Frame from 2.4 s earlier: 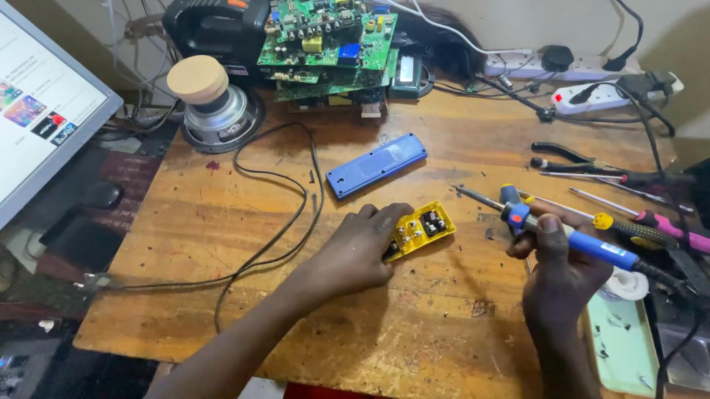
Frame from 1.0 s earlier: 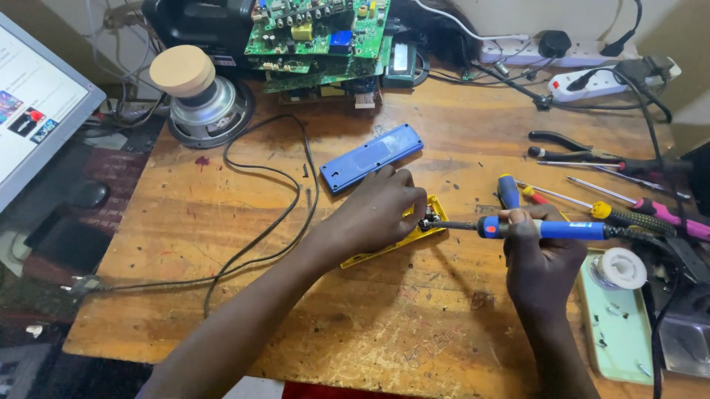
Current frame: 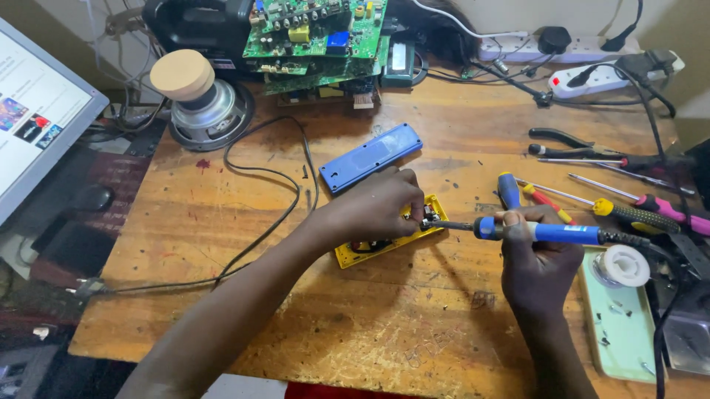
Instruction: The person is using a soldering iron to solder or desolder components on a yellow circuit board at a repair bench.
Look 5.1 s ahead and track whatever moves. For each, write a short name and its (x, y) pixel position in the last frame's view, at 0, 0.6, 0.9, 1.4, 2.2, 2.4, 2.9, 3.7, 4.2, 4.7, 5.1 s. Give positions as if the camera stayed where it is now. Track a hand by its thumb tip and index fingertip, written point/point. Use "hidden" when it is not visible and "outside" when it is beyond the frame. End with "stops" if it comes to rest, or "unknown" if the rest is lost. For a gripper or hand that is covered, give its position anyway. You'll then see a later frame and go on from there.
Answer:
blue soldering iron: (521, 231) (515, 267) (520, 261) (508, 231) (540, 219) (535, 218) (522, 174) (517, 172) (514, 174) (519, 174) (508, 261)
left hand: (414, 225)/(417, 224) (408, 216)/(405, 215) (405, 217)/(404, 216) (408, 213)/(405, 209) (404, 217)/(404, 212) (405, 217)/(404, 212) (403, 218)/(405, 213) (403, 218)/(403, 216) (408, 214)/(406, 211) (406, 217)/(405, 213) (402, 217)/(404, 212)
right hand: (515, 213)/(500, 220) (506, 258)/(500, 254) (511, 249)/(506, 248) (492, 213)/(483, 229) (533, 206)/(517, 210) (529, 204)/(511, 209) (519, 161)/(509, 169) (509, 158)/(495, 171) (506, 158)/(492, 167) (513, 158)/(500, 166) (498, 242)/(493, 251)

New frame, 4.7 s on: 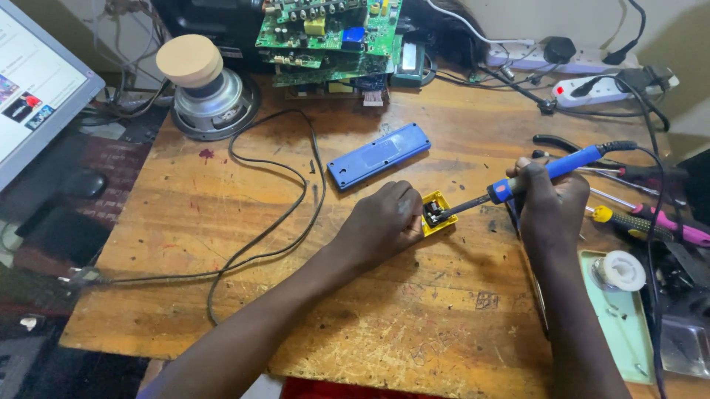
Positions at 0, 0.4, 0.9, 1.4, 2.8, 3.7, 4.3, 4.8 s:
blue soldering iron: (529, 178) (517, 264) (479, 296) (526, 278) (537, 200) (528, 187) (530, 187) (540, 184)
right hand: (524, 163)/(510, 171) (508, 245)/(502, 253) (475, 285)/(474, 296) (525, 262)/(513, 267) (538, 189)/(528, 195) (521, 172)/(510, 181) (524, 170)/(513, 178) (537, 172)/(538, 179)

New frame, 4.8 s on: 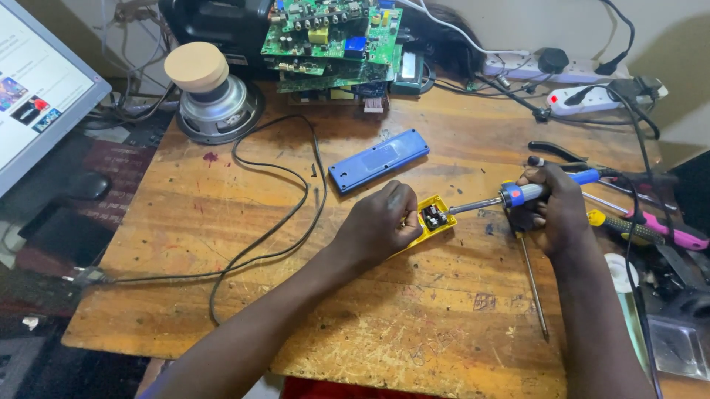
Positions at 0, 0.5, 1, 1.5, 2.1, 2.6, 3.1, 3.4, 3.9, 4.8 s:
blue soldering iron: (535, 188) (572, 191) (556, 203) (551, 216) (539, 216) (546, 217) (538, 229) (534, 249) (536, 263) (530, 265)
left hand: (414, 217)/(411, 212) (425, 182)/(421, 185) (422, 219)/(420, 214) (421, 222)/(432, 202) (431, 224)/(422, 224) (433, 229)/(425, 221) (429, 228)/(424, 224) stops
right hand: (532, 177)/(532, 183) (576, 171)/(567, 179) (557, 184)/(549, 196) (547, 198)/(530, 204) (533, 199)/(520, 206) (542, 202)/(526, 208) (538, 212)/(525, 215) (535, 227)/(518, 232) (543, 242)/(528, 244) (533, 245)/(519, 248)

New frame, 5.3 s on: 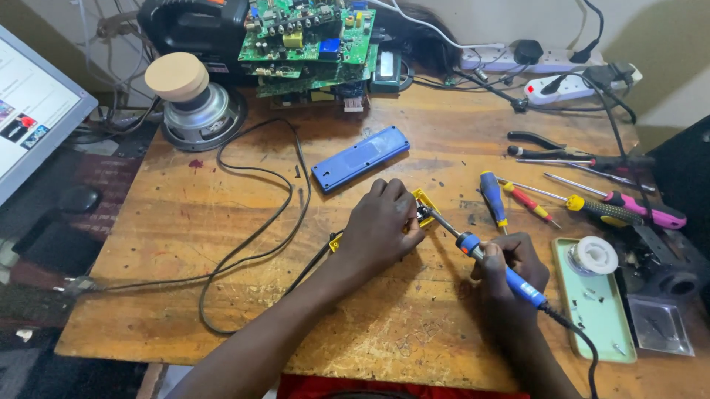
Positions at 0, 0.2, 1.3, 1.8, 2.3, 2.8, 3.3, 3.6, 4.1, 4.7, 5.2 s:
blue soldering iron: (491, 263) (486, 268) (484, 272) (486, 273) (502, 273) (504, 272) (503, 273) (503, 274) (503, 274) (504, 275) (497, 265)
left hand: (418, 224)/(410, 217) (418, 224)/(409, 218) (420, 226)/(408, 219) (417, 229)/(408, 222) (392, 220)/(402, 215) (406, 224)/(408, 219) (405, 218)/(402, 218) (405, 218)/(403, 218) (406, 219)/(406, 219) (410, 222)/(406, 222) (417, 246)/(405, 218)
right hand: (492, 248)/(484, 258) (479, 258)/(479, 264) (476, 267)/(479, 271) (477, 266)/(480, 265) (497, 264)/(501, 262) (498, 263)/(503, 261) (499, 263)/(502, 263) (498, 263)/(501, 262) (496, 265)/(501, 262) (497, 264)/(501, 262) (490, 255)/(495, 252)

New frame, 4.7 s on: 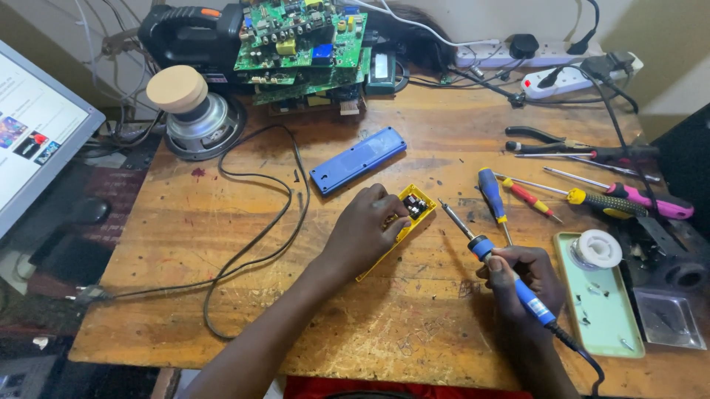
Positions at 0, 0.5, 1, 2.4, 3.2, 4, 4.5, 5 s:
blue soldering iron: (501, 269) (495, 260) (485, 217) (478, 229) (485, 223) (482, 231) (480, 229) (471, 241)
yellow casing with circuit components: (390, 232) (391, 230) (393, 202) stops
left hand: (407, 221)/(404, 220) (415, 244)/(403, 217) (412, 202)/(396, 176) (404, 161)/(409, 160) (394, 170)/(399, 167) (376, 176)/(378, 173) (369, 173)/(370, 171) (372, 174)/(372, 168)
right hand: (494, 259)/(499, 257) (487, 250)/(493, 247) (481, 205)/(480, 203) (470, 219)/(470, 212) (478, 217)/(475, 210) (473, 222)/(470, 215) (473, 219)/(469, 216) (458, 244)/(461, 239)

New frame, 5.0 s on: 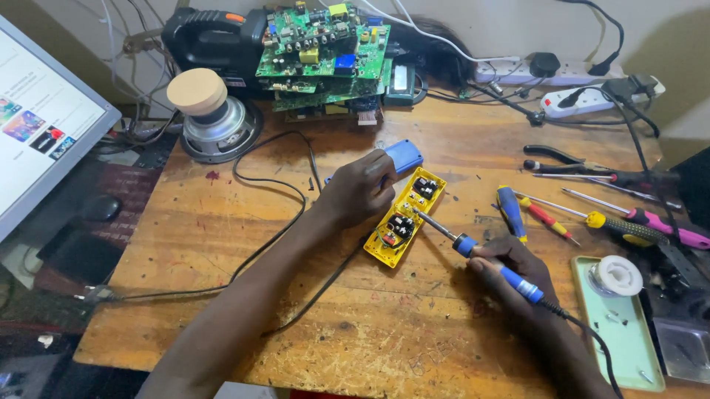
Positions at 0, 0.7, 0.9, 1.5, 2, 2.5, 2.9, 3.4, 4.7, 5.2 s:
left hand: (388, 187)/(389, 181) (388, 187)/(390, 181) (388, 185)/(386, 180) (389, 187)/(388, 184) (387, 186)/(386, 182) (380, 192)/(385, 188) (378, 194)/(381, 187) (382, 182)/(386, 179) (376, 203)/(394, 173) (384, 206)/(393, 185)
right hand: (475, 264)/(478, 259) (481, 261)/(480, 257) (483, 259)/(482, 253) (488, 259)/(490, 244) (485, 259)/(488, 244) (484, 262)/(484, 250) (475, 271)/(476, 259) (476, 271)/(477, 258) (481, 266)/(482, 253) (480, 273)/(481, 259)

